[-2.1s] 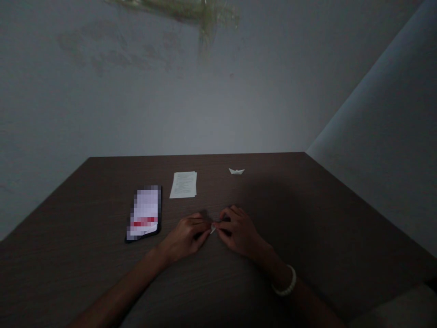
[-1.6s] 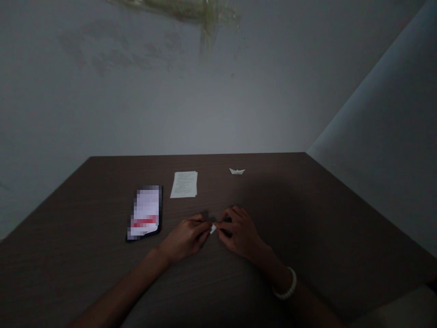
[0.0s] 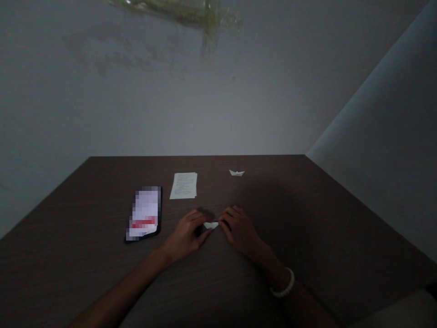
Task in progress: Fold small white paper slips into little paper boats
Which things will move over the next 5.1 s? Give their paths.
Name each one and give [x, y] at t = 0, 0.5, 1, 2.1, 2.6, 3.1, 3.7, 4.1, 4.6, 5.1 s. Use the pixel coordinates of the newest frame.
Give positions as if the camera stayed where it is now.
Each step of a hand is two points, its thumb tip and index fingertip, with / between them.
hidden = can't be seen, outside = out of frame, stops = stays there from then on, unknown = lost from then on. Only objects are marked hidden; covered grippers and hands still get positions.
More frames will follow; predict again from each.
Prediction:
left hand: [210, 230]/[214, 224] [206, 224]/[211, 225] [201, 226]/[209, 230] [204, 230]/[210, 231] [204, 222]/[207, 223] [204, 220]/[205, 226] [201, 224]/[204, 229] [205, 224]/[206, 228] [211, 232]/[206, 233] [212, 231]/[207, 230]

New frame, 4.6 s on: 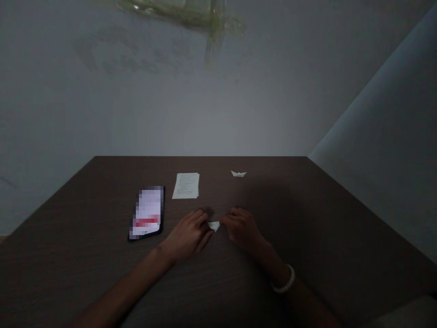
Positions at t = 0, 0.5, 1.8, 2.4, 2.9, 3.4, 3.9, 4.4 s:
left hand: [213, 232]/[208, 233] [214, 232]/[208, 230] [215, 231]/[216, 234] [216, 231]/[216, 233] [215, 232]/[218, 233] [215, 232]/[217, 233] [217, 231]/[223, 224] [216, 231]/[219, 229]
right hand: [227, 223]/[223, 228] [223, 225]/[218, 223] [223, 225]/[218, 224] [228, 226]/[218, 221] [226, 229]/[214, 224] [228, 228]/[220, 224] [227, 228]/[221, 224] [226, 229]/[217, 223]

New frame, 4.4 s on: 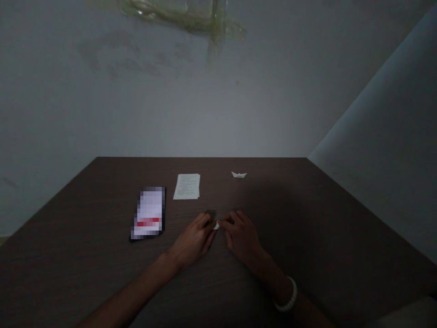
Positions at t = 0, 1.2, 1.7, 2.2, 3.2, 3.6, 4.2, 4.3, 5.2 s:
left hand: [216, 231]/[220, 229] [212, 231]/[209, 230] [212, 226]/[209, 228] [215, 229]/[207, 227] [212, 226]/[211, 231] [212, 225]/[214, 228] [211, 221]/[213, 225] [211, 221]/[213, 223] [213, 225]/[214, 227]
right hand: [227, 229]/[217, 224] [226, 230]/[220, 224] [224, 225]/[222, 227] [222, 225]/[223, 225] [219, 226]/[220, 229] [220, 224]/[219, 227] [219, 225]/[217, 226] [218, 226]/[217, 227] [218, 228]/[215, 225]

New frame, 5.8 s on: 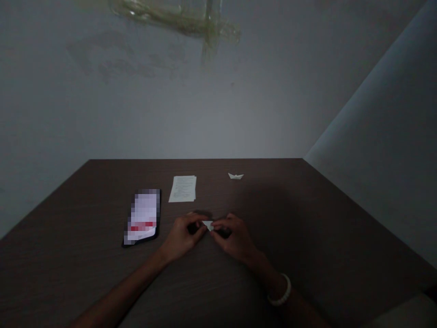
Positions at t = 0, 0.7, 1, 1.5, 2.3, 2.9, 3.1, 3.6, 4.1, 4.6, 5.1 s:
left hand: [207, 227]/[211, 222] [205, 228]/[210, 224] [203, 228]/[207, 223] [205, 228]/[213, 224] [209, 229]/[212, 232] stops

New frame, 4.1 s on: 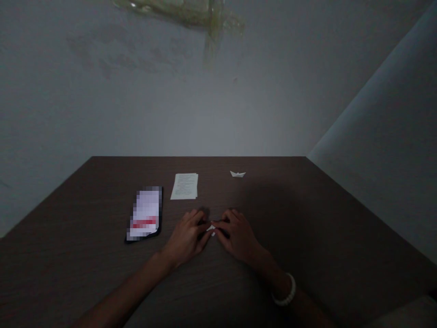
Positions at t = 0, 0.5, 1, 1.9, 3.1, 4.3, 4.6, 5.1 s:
left hand: [213, 230]/[214, 228] [211, 231]/[211, 229] [212, 231]/[213, 230] [211, 244]/[213, 246] [209, 230]/[208, 235] [211, 231]/[210, 236] [209, 228]/[209, 233] [210, 231]/[210, 239]
right hand: [217, 230]/[212, 225] [221, 235]/[217, 230] [217, 230]/[213, 225] [216, 228]/[215, 228] [216, 234]/[215, 226] [216, 231]/[217, 233] stops

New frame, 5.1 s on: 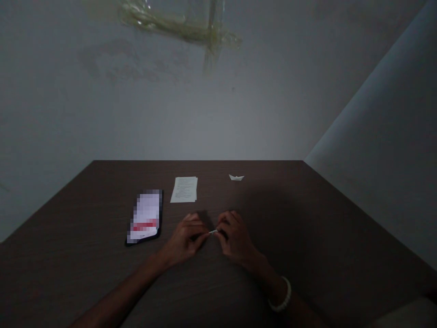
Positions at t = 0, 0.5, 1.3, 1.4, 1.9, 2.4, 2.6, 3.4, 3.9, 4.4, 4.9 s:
left hand: [210, 234]/[209, 241] [210, 232]/[211, 236] [208, 229]/[209, 234] [208, 231]/[209, 234] [209, 234]/[209, 237] [207, 236]/[212, 238] [206, 237]/[211, 241] [209, 239]/[212, 243] [208, 237]/[213, 238] [208, 234]/[210, 238] [203, 231]/[210, 228]
right hand: [217, 232]/[217, 236] [217, 233]/[216, 235] [216, 229]/[215, 226] [216, 230]/[214, 228] [217, 233]/[214, 234] [215, 234]/[214, 236] [216, 235]/[214, 237] [216, 235]/[215, 240] [219, 233]/[217, 237] stops

